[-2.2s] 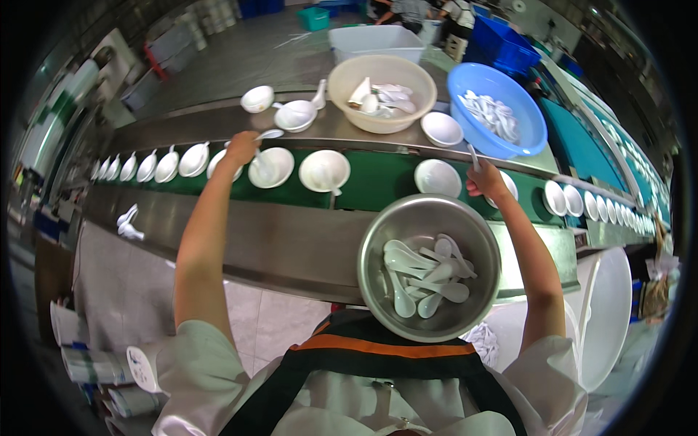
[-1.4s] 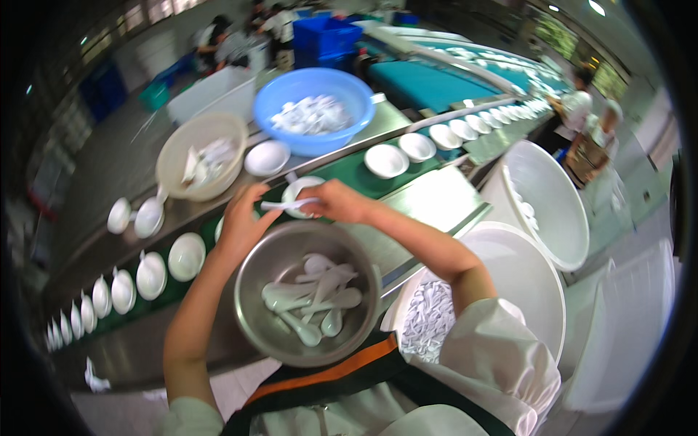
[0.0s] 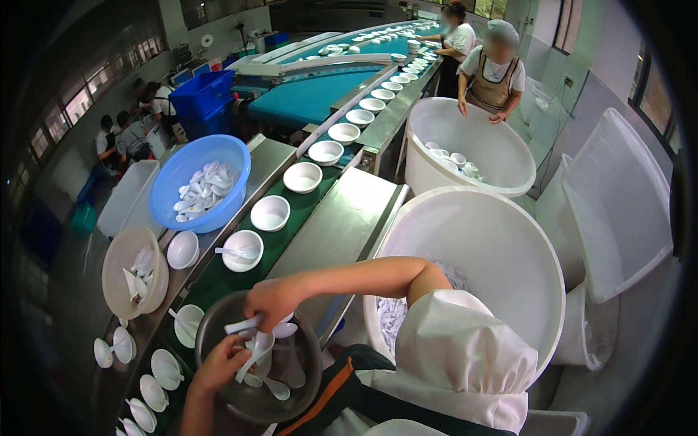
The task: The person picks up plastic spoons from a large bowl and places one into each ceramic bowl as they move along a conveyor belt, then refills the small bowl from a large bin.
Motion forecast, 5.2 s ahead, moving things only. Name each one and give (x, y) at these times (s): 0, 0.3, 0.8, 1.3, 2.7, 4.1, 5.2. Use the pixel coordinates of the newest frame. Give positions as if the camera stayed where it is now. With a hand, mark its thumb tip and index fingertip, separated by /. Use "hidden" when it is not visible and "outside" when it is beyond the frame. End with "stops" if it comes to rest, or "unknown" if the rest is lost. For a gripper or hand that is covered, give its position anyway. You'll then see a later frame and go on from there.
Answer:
bunch of white spoons: (245, 324) (259, 267) (246, 215) (274, 185) (292, 167) hidden hidden
bunch of white spoons: hidden (265, 348) (256, 367) (257, 353) (283, 338) (263, 219) (266, 194)
left hand: (250, 353)/(249, 341) (262, 357)/(263, 351) (263, 372)/(257, 366) (260, 340)/(259, 348) (293, 356)/(271, 332) (221, 253)/(221, 247) (279, 363)/(285, 349)
right hand: (268, 330)/(263, 319) (264, 264)/(263, 259) (253, 226)/(258, 220) (276, 196)/(282, 192) (288, 182)/(298, 171) (256, 223)/(261, 213) (269, 201)/(275, 196)

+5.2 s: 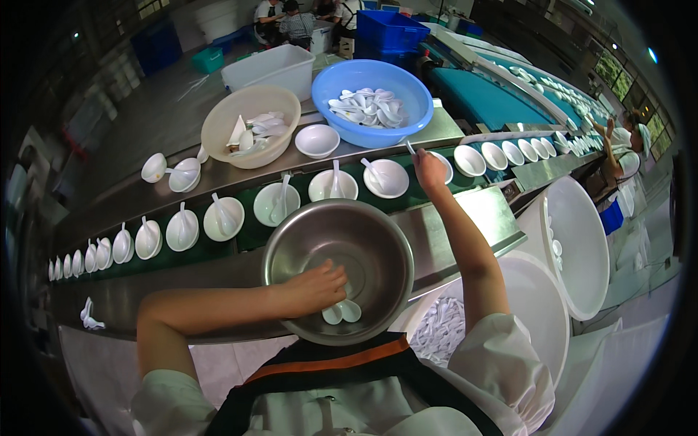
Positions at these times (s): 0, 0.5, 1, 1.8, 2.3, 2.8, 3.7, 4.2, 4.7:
stainless steel bowl: (338, 271) (338, 271) (338, 271) (337, 275) (409, 364) (413, 349) (391, 382) (442, 393) (446, 412)
pair of white spoons: (340, 310) (306, 258) (228, 204) hidden hidden hidden hidden hidden hidden
left hand: (325, 300)/(342, 291) (296, 269)/(297, 267) (238, 219)/(238, 216) (258, 252)/(274, 242) (400, 345)/(411, 330) (397, 336)/(410, 324) (367, 371)/(373, 368) (416, 378)/(429, 373) (395, 408)/(409, 394)
right hand: (412, 157)/(418, 157) (307, 199)/(297, 193) (345, 120)/(337, 93) (408, 280)/(421, 247) (388, 395)/(384, 402) (437, 403)/(440, 413) (382, 387)/(389, 387) (439, 399)/(442, 408) (491, 432)/(496, 420)

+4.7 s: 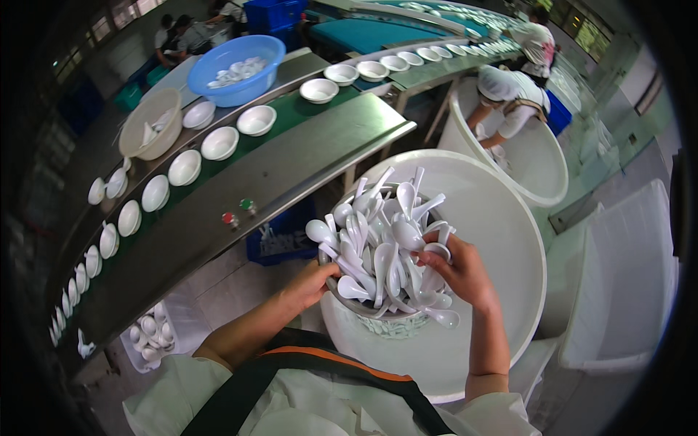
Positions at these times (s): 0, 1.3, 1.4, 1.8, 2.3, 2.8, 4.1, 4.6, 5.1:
stainless steel bowl: (384, 262) (453, 179) stops
white plastic spoon: hidden (398, 189) (420, 186) (420, 186) (420, 186) (420, 186) (420, 186) hidden hidden
white plastic spoon: hidden (488, 286) (492, 288) (453, 206) (386, 139) (516, 150) stops
white plastic spoon: hidden hidden hidden hidden (453, 102) (504, 140) stops
white plastic spoon: hidden hidden hidden hidden hidden (362, 182) (332, 162) stops
white plastic spoon: hidden hidden hidden hidden hidden (369, 161) (363, 121) stops
white plastic spoon: hidden hidden hidden hidden hidden hidden (412, 147) (327, 135) (351, 144)
white plastic spoon: hidden hidden hidden hidden hidden hidden (418, 133) (387, 106) (404, 109)
left hand: (339, 274)/(349, 261) (331, 282)/(325, 272) (326, 287)/(319, 274) (281, 240)/(265, 221) (297, 174)/(301, 152) (357, 166)/(358, 172) (408, 149)/(398, 146) (315, 144)/(310, 146) (378, 148)/(376, 161)
right hand: (425, 255)/(426, 245) (284, 177)/(269, 170) (273, 170)/(260, 155) (337, 111)/(321, 127) (360, 83)/(357, 90) (376, 157)/(367, 155) (424, 121)/(415, 117) (382, 85)/(375, 72) (403, 125)/(390, 114)

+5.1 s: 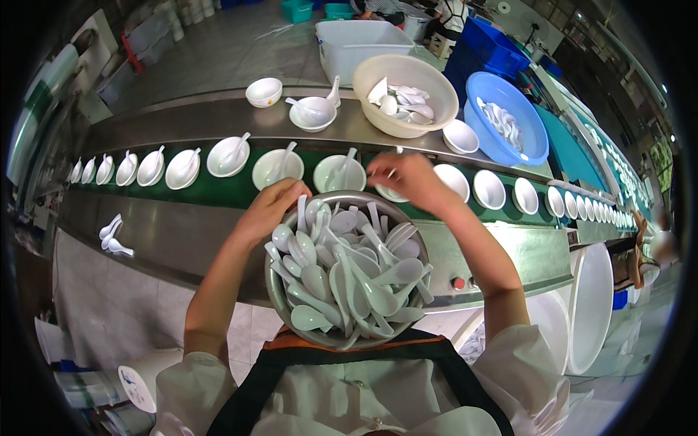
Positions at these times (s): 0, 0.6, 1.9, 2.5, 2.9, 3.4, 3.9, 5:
white plastic spoon: (390, 177) (469, 102) hidden hidden hidden hidden hidden hidden
white plastic spoon: hidden hidden (343, 223) (237, 196) (230, 228) (223, 275) stops
white plastic spoon: hidden hidden hidden hidden (348, 232) (289, 151) hidden (130, 162)
white plastic spoon: hidden hidden hidden hidden hidden (323, 255) (210, 162) (202, 155)
white plastic spoon: hidden hidden hidden hidden hidden hidden (280, 251) (217, 152)
left hand: (302, 184)/(309, 198) (323, 206)/(322, 203) (358, 233)/(357, 218) (244, 181)/(232, 182) (303, 250)/(320, 228) (320, 257)/(340, 252) (231, 161)/(237, 155) (217, 179)/(223, 162)
right hand: (376, 191)/(372, 173) (485, 126)/(480, 128) (386, 158)/(387, 146) (390, 194)/(389, 188) (357, 248)/(367, 234) (282, 136)/(288, 135) (359, 289)/(340, 243) (241, 137)/(240, 132)

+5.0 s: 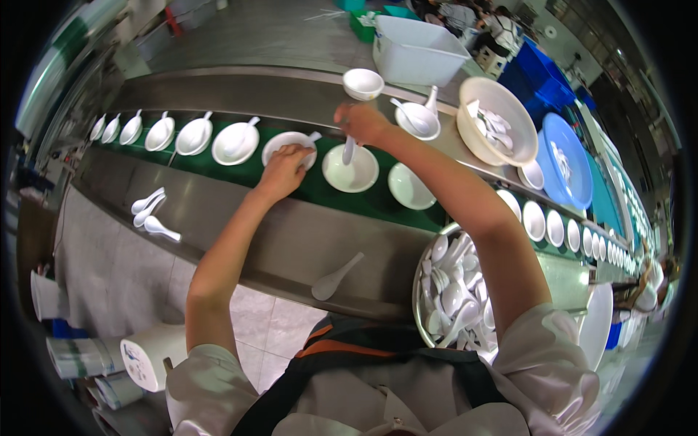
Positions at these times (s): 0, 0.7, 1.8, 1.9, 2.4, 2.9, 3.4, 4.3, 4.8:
white plastic spoon: (305, 143) (263, 146) hidden hidden hidden hidden hidden hidden hidden
white plastic spoon: (349, 149) (244, 147) (244, 147) (244, 147) hidden hidden hidden hidden hidden
white plastic spoon: hidden (438, 245) (327, 160) (327, 160) (327, 160) (327, 160) (327, 160) hidden hidden
white plastic spoon: hidden (449, 248) (379, 173) (379, 173) (379, 173) (379, 173) (379, 173) (379, 173) hidden
white plastic spoon: hidden hidden (521, 281) (524, 281) (383, 167) (424, 188) stops
white plastic spoon: hidden hidden hidden hidden (450, 169) (420, 178) stops
white plastic spoon: hidden hidden hidden hidden hidden hidden hidden (450, 171) (342, 152)
left hand: (301, 168)/(311, 150) (433, 250)/(429, 235) (439, 267)/(435, 259) (442, 265)/(437, 258) (378, 142)/(368, 140) (436, 264)/(444, 244) (443, 272)/(449, 267) (441, 172)/(435, 175) (333, 153)/(326, 158)
right hand: (340, 128)/(335, 120) (460, 257)/(459, 248) (424, 181)/(424, 174) (436, 201)/(435, 198) (447, 191)/(446, 185) (442, 176)/(448, 181) (471, 240)/(456, 233) (467, 157)/(460, 160) (462, 175)/(468, 172)

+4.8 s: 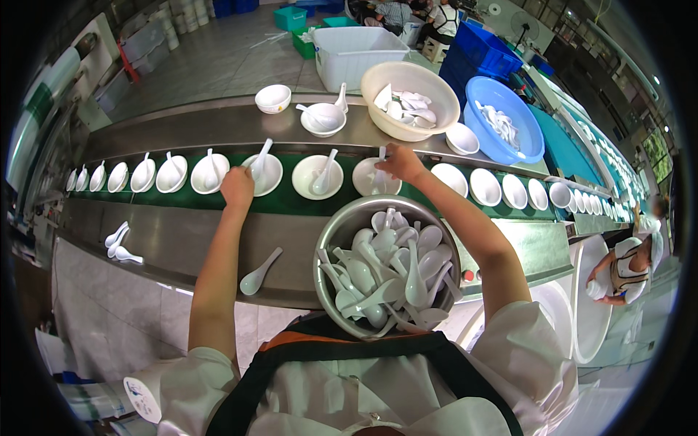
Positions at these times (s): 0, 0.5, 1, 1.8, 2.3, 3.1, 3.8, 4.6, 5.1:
white plastic spoon: (260, 163) (307, 143) hidden hidden hidden hidden hidden hidden hidden
white plastic spoon: hidden (377, 238) (414, 171) (183, 175) stops
bunch of white spoons: hidden hidden hidden (372, 231) (306, 161) (224, 163) (341, 162) (258, 165) hidden
bunch of white spoons: hidden hidden hidden (431, 228) (398, 168) (395, 170) (393, 170) (428, 176) hidden
white plastic spoon: hidden hidden hidden hidden hidden hidden hidden (384, 229) (393, 215)
left hand: (251, 166)/(247, 172) (298, 154)/(296, 152) (338, 174)/(326, 170) (382, 245)/(378, 240) (308, 140)/(293, 147) (239, 129)/(220, 138) (348, 130)/(338, 145) (263, 193)/(265, 181) (363, 278)/(358, 261)
right hand: (379, 161)/(387, 156) (382, 237)/(379, 228) (417, 162)/(418, 161) (440, 217)/(437, 207) (418, 175)/(422, 175) (412, 179)/(415, 166) (387, 172)/(390, 162) (429, 169)/(434, 170) (422, 204)/(418, 198)

